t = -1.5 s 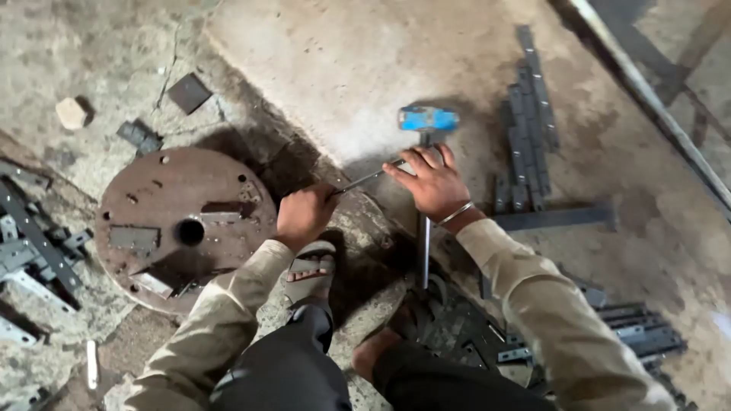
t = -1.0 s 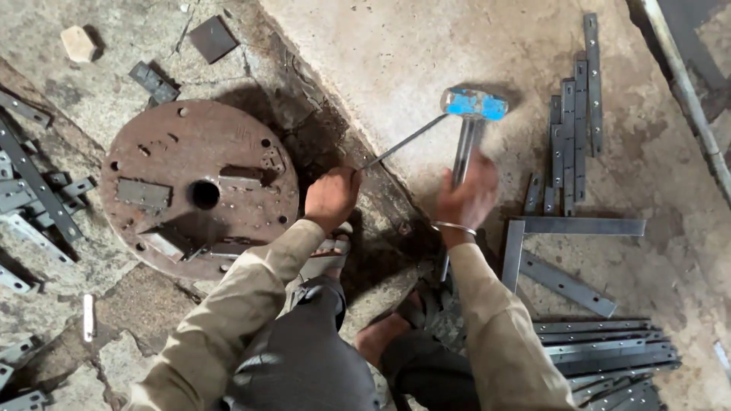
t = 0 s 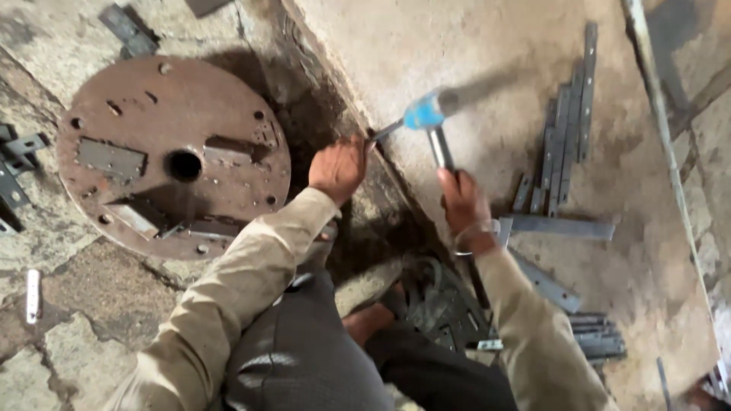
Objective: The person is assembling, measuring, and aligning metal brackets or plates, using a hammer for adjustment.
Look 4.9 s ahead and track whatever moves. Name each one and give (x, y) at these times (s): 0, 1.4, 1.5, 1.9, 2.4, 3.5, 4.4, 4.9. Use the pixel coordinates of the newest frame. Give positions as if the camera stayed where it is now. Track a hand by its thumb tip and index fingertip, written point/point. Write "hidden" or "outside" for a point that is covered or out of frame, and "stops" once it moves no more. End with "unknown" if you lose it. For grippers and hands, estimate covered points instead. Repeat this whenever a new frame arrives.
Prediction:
flat metal strip with holes: (392, 128) (403, 131) (402, 131) (439, 163) (449, 160) (453, 124) outside outside
blue-headed hammer: (440, 151) (484, 145) (497, 145) (514, 145) (519, 265) stops
steel try square: (543, 225) (543, 225) (543, 225) (543, 225) (559, 228) (569, 178) outside (609, 192)
left hand: (371, 147)/(355, 150) (362, 159)/(346, 163) (358, 165)/(344, 172) (426, 154)/(435, 184) (436, 137)/(451, 181) (445, 163)/(439, 159) outside (684, 135)/(652, 143)
right hand: (455, 175)/(450, 183) (465, 170)/(465, 190) (472, 171)/(473, 192) (479, 179)/(499, 164) (496, 238)/(521, 247) (509, 184)/(521, 181) (560, 281)/(624, 244) (507, 324)/(539, 291)

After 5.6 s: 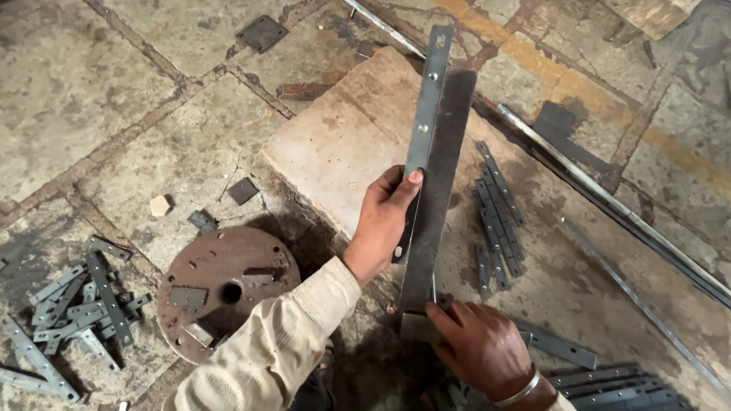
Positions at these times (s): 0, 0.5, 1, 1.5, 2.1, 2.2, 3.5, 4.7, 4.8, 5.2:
flat metal strip with holes: (421, 140) (423, 141) (431, 140) (433, 145) (435, 144) (441, 145) (452, 167) (458, 162) stops
steel try square: (429, 223) (430, 226) (435, 226) (434, 231) (434, 231) (439, 227) (459, 218) (467, 210) stops
left hand: (415, 174)/(423, 186) (417, 175)/(426, 188) (424, 176)/(431, 190) (427, 180)/(432, 193) (427, 179)/(435, 191) (429, 182)/(438, 193) (443, 201)/(446, 214) (447, 198)/(450, 210) stops
right hand: (438, 351)/(428, 305) (435, 351)/(426, 307) (435, 350)/(426, 305) (433, 349)/(426, 307) (430, 348)/(423, 305) (432, 345)/(427, 303) (439, 337)/(438, 297) stops

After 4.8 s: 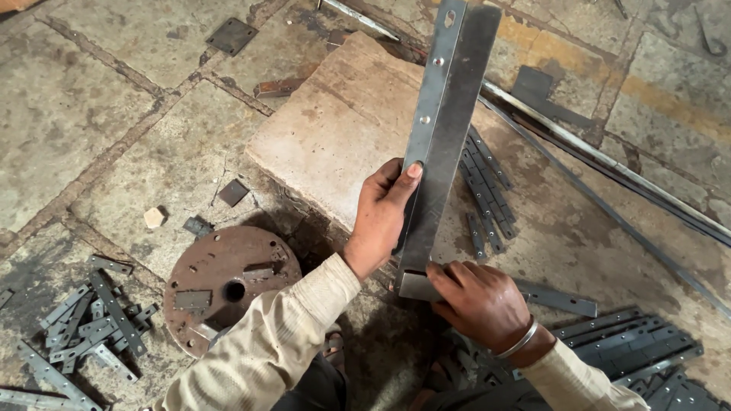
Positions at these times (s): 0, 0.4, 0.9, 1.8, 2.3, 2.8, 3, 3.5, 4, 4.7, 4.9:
flat metal strip with holes: (423, 129) (424, 129) (425, 131) (422, 133) (421, 131) (423, 128) (425, 128) (427, 137) (424, 135) (413, 129) (406, 128)
steel try square: (439, 177) (440, 177) (440, 179) (436, 181) (436, 179) (443, 177) (446, 176) (517, 166) (527, 243) (536, 250) (536, 250)
left hand: (415, 167)/(422, 182) (419, 167)/(419, 186) (417, 168)/(420, 187) (404, 165)/(422, 173) (404, 162)/(421, 174) (402, 163)/(419, 165) (404, 163)/(420, 165) (414, 164)/(430, 184) (410, 161)/(441, 180) (411, 152)/(425, 176) (405, 156)/(417, 176)
right hand: (436, 309)/(429, 267) (437, 310)/(429, 268) (435, 309)/(429, 269) (435, 310)/(428, 269) (434, 309)/(428, 270) (441, 304)/(433, 268) (442, 303)/(434, 268) (457, 258)/(475, 231) (483, 264)/(501, 259) (473, 205)/(476, 173) (407, 238)/(411, 201)

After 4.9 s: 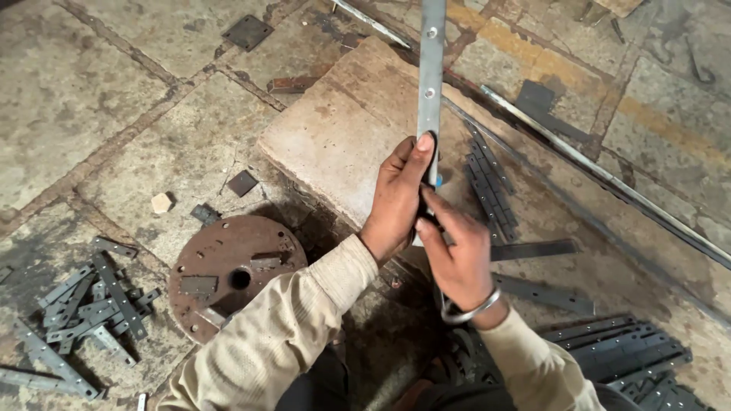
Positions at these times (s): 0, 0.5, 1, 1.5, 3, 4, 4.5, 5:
flat metal strip with holes: (428, 114) (377, 121) (376, 228) (361, 192) (361, 199) (363, 204) (375, 184) (371, 187)
blue-headed hammer: (439, 183) (439, 183) (439, 183) (439, 183) (351, 125) (397, 159) stops
left hand: (425, 141)/(434, 162) (357, 85)/(339, 73) (346, 242)/(336, 248) (333, 222)/(334, 222) (332, 230)/(332, 224) (358, 212)/(372, 221) (356, 175)/(382, 190) (352, 177)/(380, 193)
right hand: (420, 222)/(428, 185) (428, 177)/(424, 155) (404, 221)/(394, 217) (423, 212)/(442, 195) (401, 179)/(407, 179) (435, 204)/(446, 191) (437, 210)/(446, 188) (467, 224)/(489, 228)

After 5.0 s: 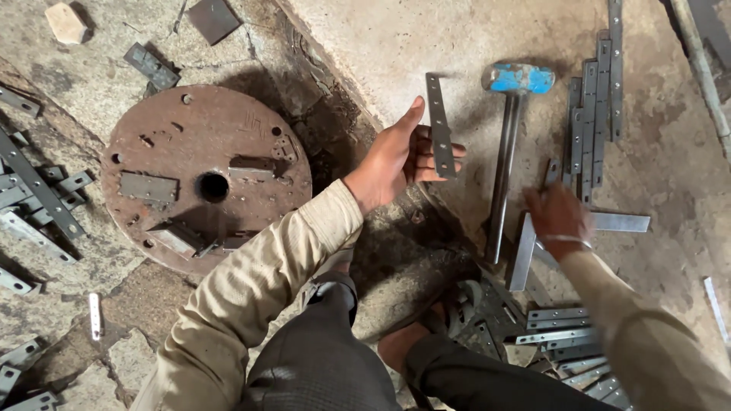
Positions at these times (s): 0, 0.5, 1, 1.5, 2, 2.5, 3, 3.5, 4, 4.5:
flat metal strip with holes: (440, 126) (426, 129) (417, 106) (391, 47) (398, 50) (401, 71) (403, 69) (409, 54) (412, 57) (413, 61)
steel try square: (596, 221) (575, 219) (605, 68) (442, 63) (431, 73) (429, 87) (429, 88) (432, 80) (432, 94) (435, 91)
left hand: (416, 98)/(447, 137) (415, 116)/(445, 140) (423, 124)/(418, 124) (390, 97)/(395, 85) (403, 88)/(408, 80) (405, 95)/(409, 84) (407, 96)/(412, 85) (407, 109)/(408, 97) (410, 116)/(413, 102) (392, 110)/(408, 106)
right hand: (524, 190)/(544, 198) (511, 245)/(531, 246) (536, 169)/(554, 163) (442, 213)/(451, 166) (444, 215)/(446, 173) (443, 221)/(445, 179) (443, 223)/(443, 181) (437, 225)/(434, 188) stops

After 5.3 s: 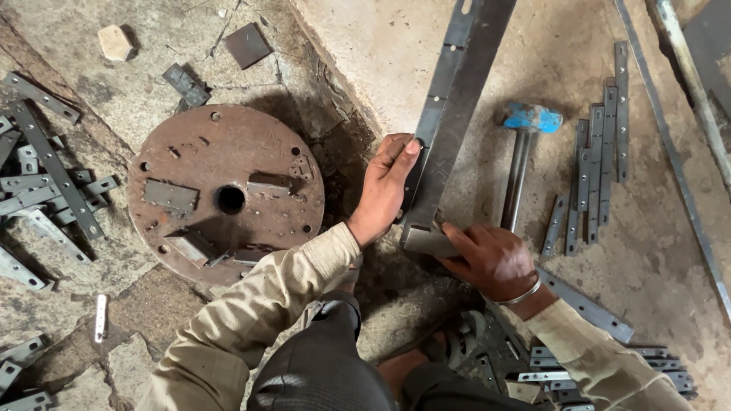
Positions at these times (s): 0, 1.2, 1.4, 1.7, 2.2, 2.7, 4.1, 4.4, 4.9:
flat metal strip with holes: (435, 103) (428, 94) (422, 86) (404, 84) (408, 83) (410, 85) (402, 90) (399, 92) (406, 92)
steel try square: (450, 134) (441, 140) (437, 139) (431, 147) (424, 157) stops
left hand: (413, 146)/(424, 145) (409, 135)/(422, 129) (405, 125)/(419, 119) (392, 108)/(411, 109) (394, 112)/(407, 103) (397, 115)/(410, 110) (393, 119)/(403, 116) (394, 119)/(399, 113) (400, 121)/(403, 111)
right hand: (444, 262)/(446, 226) (443, 268)/(443, 233) (443, 272)/(437, 236) (442, 277)/(436, 241) (437, 283)/(432, 246) stops

